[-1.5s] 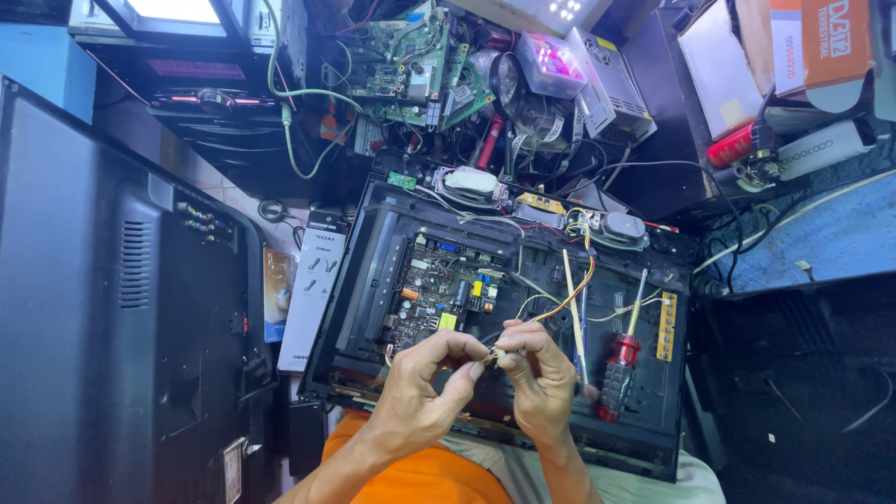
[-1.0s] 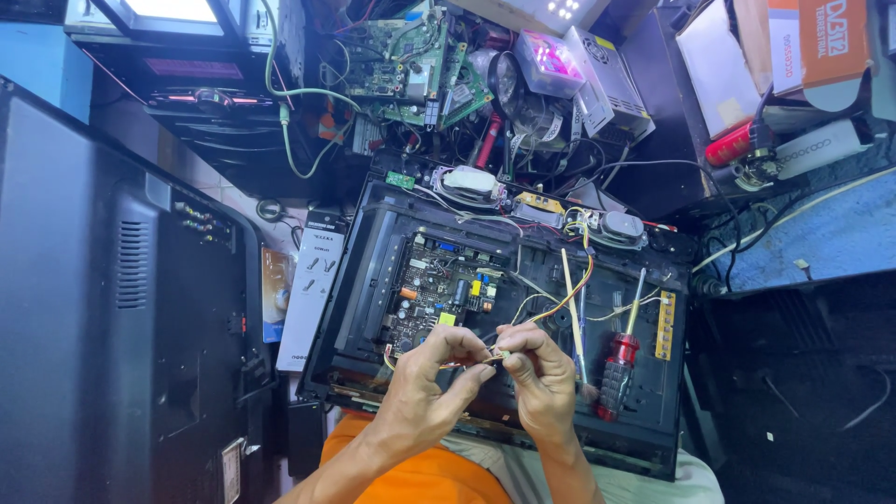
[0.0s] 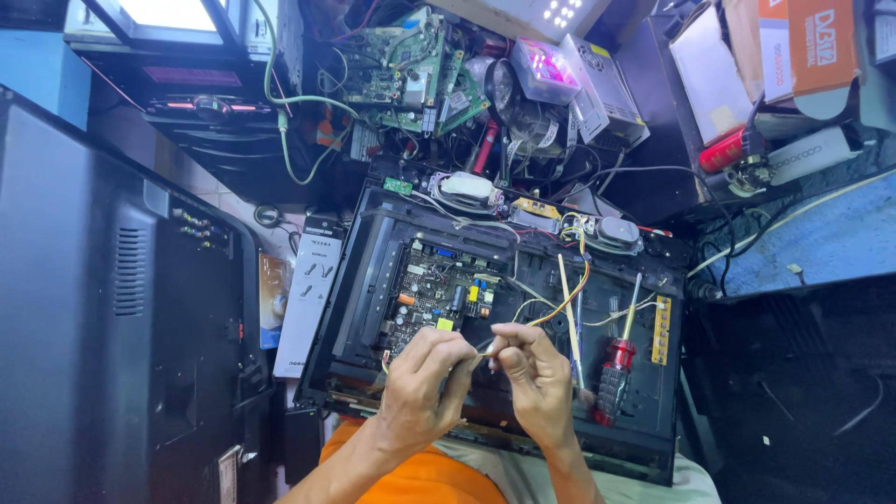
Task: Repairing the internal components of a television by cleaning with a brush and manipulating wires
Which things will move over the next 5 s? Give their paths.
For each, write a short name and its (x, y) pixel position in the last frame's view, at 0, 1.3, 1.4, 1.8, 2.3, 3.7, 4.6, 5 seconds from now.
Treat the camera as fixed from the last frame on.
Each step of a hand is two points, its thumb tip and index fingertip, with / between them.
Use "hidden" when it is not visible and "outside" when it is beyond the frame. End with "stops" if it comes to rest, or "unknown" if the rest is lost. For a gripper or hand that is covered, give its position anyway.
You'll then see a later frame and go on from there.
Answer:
right hand: (505, 353)/(494, 332) (483, 356)/(480, 344) (484, 356)/(487, 342) (485, 354)/(488, 341) (481, 348)/(484, 335) (486, 354)/(479, 355) (492, 346)/(484, 344) (486, 348)/(480, 351)

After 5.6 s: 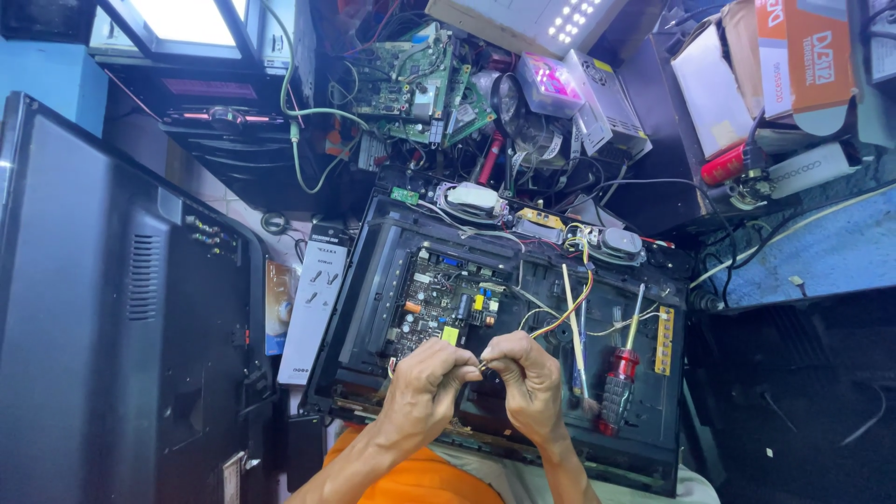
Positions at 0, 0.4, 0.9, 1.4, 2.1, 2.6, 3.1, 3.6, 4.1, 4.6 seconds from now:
multicolored wire harness with white connector: (483, 364) (481, 353) (472, 342) (482, 353) (499, 360) (497, 356) (495, 356) (493, 355) (494, 351) (477, 360)
left hand: (474, 366)/(473, 372) (477, 365)/(475, 359) (463, 351)/(470, 350) (470, 363)/(475, 360) (479, 367)/(481, 372) (475, 364)/(484, 363) (474, 358)/(477, 363) (478, 357)/(475, 360) (473, 351)/(472, 363) (471, 360)/(472, 357)
right hand: (493, 354)/(486, 360) (487, 352)/(479, 341) (476, 360)/(480, 327) (492, 346)/(483, 355) (514, 352)/(503, 352) (506, 343)/(503, 378) (510, 355)/(501, 355) (504, 360)/(502, 353) (505, 353)/(516, 319) (480, 366)/(490, 330)

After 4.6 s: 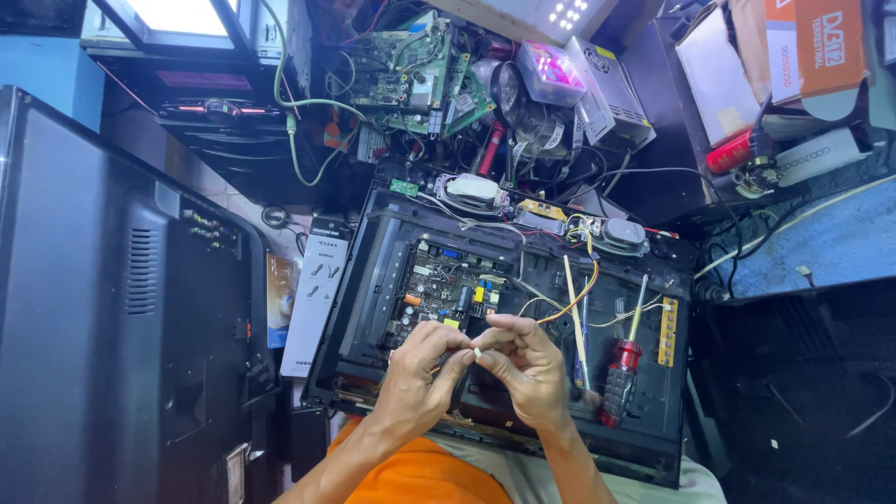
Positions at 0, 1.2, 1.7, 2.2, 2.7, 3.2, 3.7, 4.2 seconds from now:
multicolored wire harness with white connector: (477, 351) (460, 346) (464, 342) (461, 347) (460, 351) (444, 354) (439, 359) (411, 367)
left hand: (471, 352)/(472, 349) (445, 344)/(454, 331) (451, 348)/(461, 331) (449, 346)/(455, 333) (441, 345)/(448, 341) (425, 359)/(439, 350) (423, 360)/(436, 353) (395, 351)/(399, 351)
right hand: (480, 357)/(491, 321) (464, 359)/(466, 346) (472, 353)/(472, 343) (468, 356)/(465, 348) (469, 356)/(463, 347) (450, 367)/(446, 356) (446, 367)/(443, 360) (424, 374)/(423, 366)

